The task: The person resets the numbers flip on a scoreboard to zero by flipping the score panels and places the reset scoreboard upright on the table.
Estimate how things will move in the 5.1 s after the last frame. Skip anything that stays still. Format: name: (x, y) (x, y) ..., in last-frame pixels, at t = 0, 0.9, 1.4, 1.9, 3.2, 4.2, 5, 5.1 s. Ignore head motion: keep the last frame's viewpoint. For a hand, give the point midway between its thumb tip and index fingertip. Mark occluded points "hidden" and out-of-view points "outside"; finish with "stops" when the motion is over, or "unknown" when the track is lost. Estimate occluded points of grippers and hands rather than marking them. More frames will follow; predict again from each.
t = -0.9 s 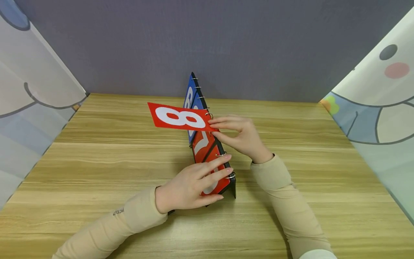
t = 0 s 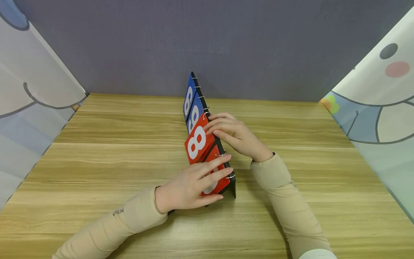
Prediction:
right hand: (210, 132) (215, 132) (214, 135) (215, 139) (242, 124) (245, 121) (242, 118) (245, 114)

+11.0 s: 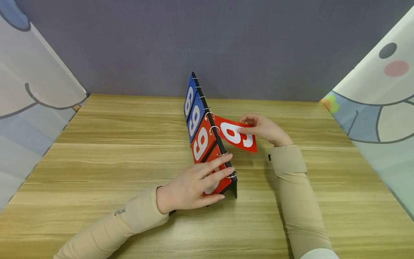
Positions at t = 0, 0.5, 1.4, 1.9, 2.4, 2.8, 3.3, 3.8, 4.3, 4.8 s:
red number card (9/0): (235, 134) (243, 123) (245, 105) (239, 99) (233, 96) (204, 113) (181, 135) (189, 143) (196, 144) (202, 141)
right hand: (239, 129) (256, 107) (263, 89) (235, 106) (224, 116) (213, 128) (208, 134) (209, 136) (210, 133) (213, 129)

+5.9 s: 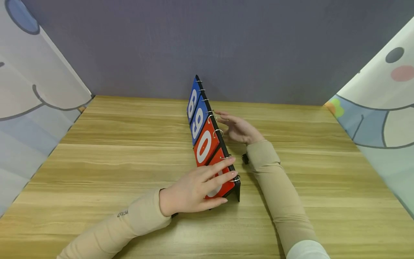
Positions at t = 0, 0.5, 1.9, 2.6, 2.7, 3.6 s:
blue number card (9/0): hidden hidden (228, 110) (234, 97) (234, 95) hidden
left hand: (232, 191) (229, 183) (230, 164) stops
right hand: (218, 113) (216, 117) (244, 107) (257, 89) (255, 86) unknown

